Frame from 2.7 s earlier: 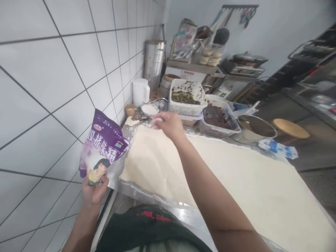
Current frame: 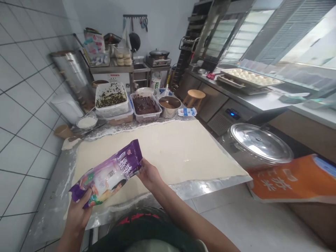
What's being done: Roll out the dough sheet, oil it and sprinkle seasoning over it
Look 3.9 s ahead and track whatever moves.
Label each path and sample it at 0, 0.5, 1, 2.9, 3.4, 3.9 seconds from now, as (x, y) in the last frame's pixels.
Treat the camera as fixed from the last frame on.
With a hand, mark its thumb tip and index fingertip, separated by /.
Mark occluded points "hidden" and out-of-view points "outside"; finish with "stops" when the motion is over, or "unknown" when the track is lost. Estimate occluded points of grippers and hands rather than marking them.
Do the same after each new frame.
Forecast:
purple seasoning bag: hidden (104, 174) (101, 171) hidden hidden (129, 165)

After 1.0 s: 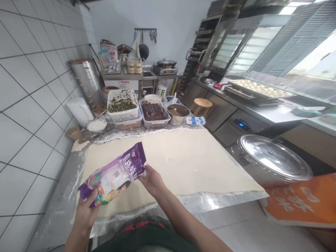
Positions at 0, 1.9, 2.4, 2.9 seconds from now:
purple seasoning bag: (114, 176) hidden hidden (142, 172)

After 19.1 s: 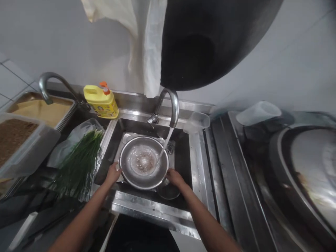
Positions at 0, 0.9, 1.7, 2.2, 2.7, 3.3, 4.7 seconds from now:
large stainless steel bowl: (144, 162) (144, 161) (148, 152) (150, 152) (148, 153) (148, 155) (150, 159)
steel wool scrubber: hidden (168, 149) (142, 151) (143, 144) (139, 144) (133, 145) (154, 137)
left hand: (121, 169)/(118, 162) (126, 153)/(125, 152) (134, 151)/(133, 145) (136, 152)/(135, 143) (135, 153)/(133, 144) (131, 156)/(130, 150) (135, 156)/(134, 154)

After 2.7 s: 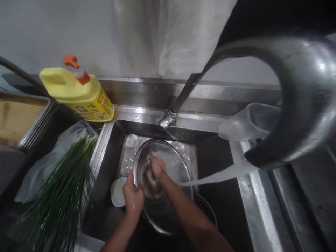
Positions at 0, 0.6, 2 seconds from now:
large stainless steel bowl: (163, 185) (163, 187) (167, 194)
steel wool scrubber: (146, 163) (136, 169) (168, 146)
left hand: (139, 186)/(136, 168) (134, 190)/(132, 175) (141, 189)/(139, 185)

